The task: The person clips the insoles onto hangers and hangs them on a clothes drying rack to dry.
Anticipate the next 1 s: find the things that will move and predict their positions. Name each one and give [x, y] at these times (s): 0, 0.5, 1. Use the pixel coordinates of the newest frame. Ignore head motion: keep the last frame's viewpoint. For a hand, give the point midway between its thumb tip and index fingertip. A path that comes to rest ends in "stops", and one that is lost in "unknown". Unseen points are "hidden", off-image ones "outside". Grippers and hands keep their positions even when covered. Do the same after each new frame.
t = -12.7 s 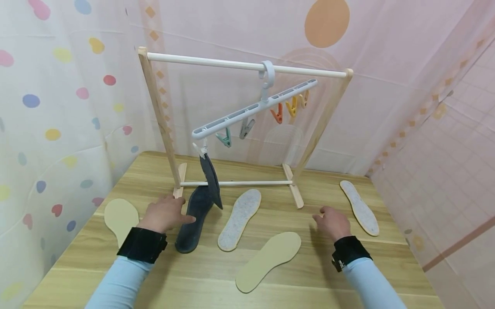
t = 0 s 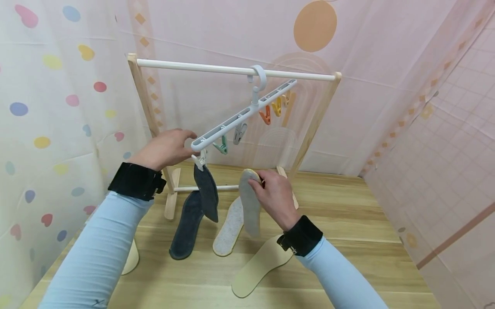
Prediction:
light gray felt insole: [251, 203] [246, 202] [238, 201]
left hand: [188, 148] [200, 152] [206, 148]
right hand: [239, 180] [234, 179] [228, 178]

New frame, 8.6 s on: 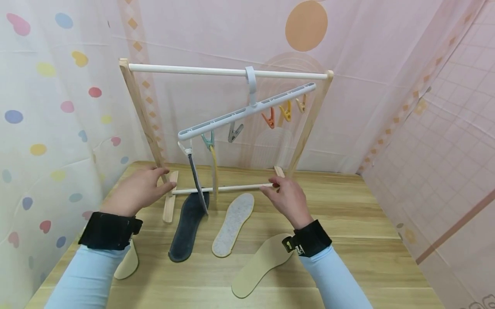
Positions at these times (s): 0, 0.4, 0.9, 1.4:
left hand: [163, 179] [160, 183] [158, 191] [160, 199]
right hand: [252, 184] [251, 192] [252, 201] [256, 215]

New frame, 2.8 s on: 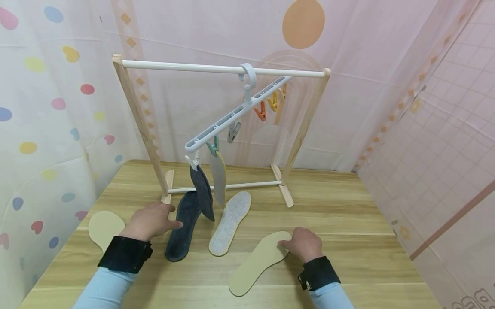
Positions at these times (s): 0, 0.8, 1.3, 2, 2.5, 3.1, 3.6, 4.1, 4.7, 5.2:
beige insole: [261, 261] [256, 264] [255, 266] [258, 269] [262, 269] [262, 266] [264, 261] [265, 259] [267, 255] [267, 253]
right hand: [275, 244] [268, 249] [267, 249] [267, 245] [267, 239] [267, 237] [268, 228] [268, 223] [268, 219] [265, 216]

